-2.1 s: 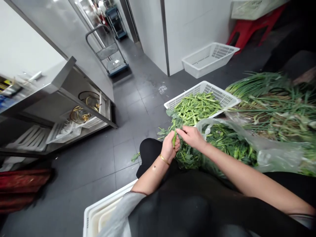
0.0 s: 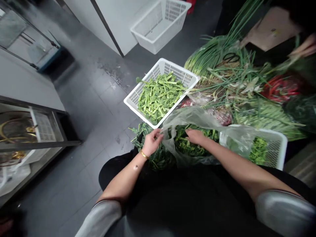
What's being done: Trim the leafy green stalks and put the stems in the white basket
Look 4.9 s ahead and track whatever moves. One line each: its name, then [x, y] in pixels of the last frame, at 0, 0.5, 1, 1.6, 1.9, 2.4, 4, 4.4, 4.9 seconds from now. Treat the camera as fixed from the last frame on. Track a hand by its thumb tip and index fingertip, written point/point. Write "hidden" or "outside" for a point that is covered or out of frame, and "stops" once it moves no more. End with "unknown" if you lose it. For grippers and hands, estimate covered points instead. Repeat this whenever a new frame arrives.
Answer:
clear plastic bag of greens: [197, 135] [197, 129] [191, 136] [198, 143] stops
small bunch of leafy green stalks: hidden hidden hidden [161, 165] [161, 170] [116, 166] [114, 169] [115, 179] [114, 172]
left hand: [165, 136]/[162, 131] [159, 127]/[160, 132] [149, 126]/[148, 128] [137, 157]/[157, 153] [159, 168]/[163, 168] [111, 163]/[119, 159] [121, 167]/[120, 167] [122, 177]/[126, 174] [125, 186]/[115, 172]

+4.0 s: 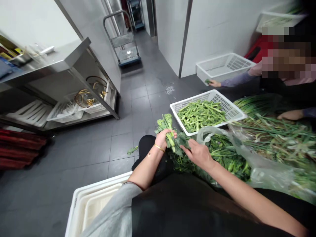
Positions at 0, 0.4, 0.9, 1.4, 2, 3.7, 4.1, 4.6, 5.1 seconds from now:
small bunch of leafy green stalks: [168, 130] [172, 133] [176, 127] [179, 134] [180, 135] [180, 135] [191, 139] [204, 119] [210, 106]
left hand: [174, 131]/[173, 131] [177, 134]/[180, 134] [183, 136]/[177, 128] [179, 136]/[181, 139] unknown
right hand: [184, 147]/[186, 148] [180, 126]/[185, 132] [184, 131]/[189, 135] [187, 132]/[190, 137] [188, 135]/[188, 140] [191, 140]/[190, 141] [207, 132]/[207, 133] [249, 147]/[245, 143] outside

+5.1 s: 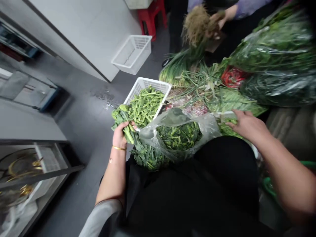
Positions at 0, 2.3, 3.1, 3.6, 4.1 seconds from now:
small bunch of leafy green stalks: [124, 122] [105, 175] [105, 183] [118, 160] [124, 155]
left hand: [128, 124]/[129, 121] [110, 180]/[114, 175] [109, 183]/[117, 182] [121, 153]/[124, 155] [122, 149]/[127, 140]
right hand: [223, 121]/[229, 110] [130, 184]/[134, 178] [138, 192]/[137, 179] [119, 158]/[125, 160] unknown

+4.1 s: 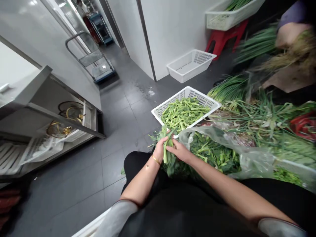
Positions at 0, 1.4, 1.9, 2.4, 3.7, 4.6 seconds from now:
small bunch of leafy green stalks: [165, 140] [146, 150] [145, 152] hidden [159, 146] [160, 158]
left hand: [167, 134]/[172, 129] [152, 151]/[153, 154] unknown

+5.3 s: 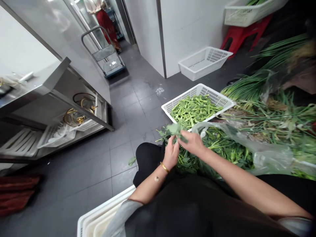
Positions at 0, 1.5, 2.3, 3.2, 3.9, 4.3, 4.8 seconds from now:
clear plastic bag of greens: [228, 148] [228, 148] [228, 148] [228, 148] [228, 148] [228, 148] [225, 140]
small bunch of leafy green stalks: [174, 133] [168, 132] [172, 129] [173, 143] [178, 134] [184, 132] hidden
left hand: [181, 144]/[180, 144] [169, 136]/[170, 148] [166, 136]/[169, 131] [174, 135]/[174, 140] [181, 139]/[176, 142] [184, 125]/[183, 129] [200, 122]/[197, 118]

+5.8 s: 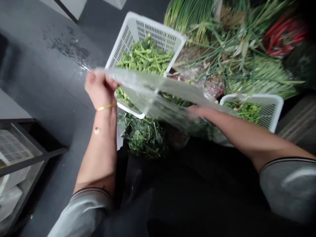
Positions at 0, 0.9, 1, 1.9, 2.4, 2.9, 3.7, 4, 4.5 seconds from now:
clear plastic bag of greens: [170, 102] [178, 157] stops
large bunch of leafy green stalks: hidden [179, 193] [173, 194] [112, 222] outside [81, 235] [83, 209] [71, 206] [92, 195]
left hand: [111, 81]/[109, 89] [148, 212]/[145, 188] [147, 214]/[142, 189] [147, 231]/[142, 216] outside outside/[107, 227] [103, 221]/[109, 201] [109, 215]/[110, 198] [114, 208]/[115, 194]

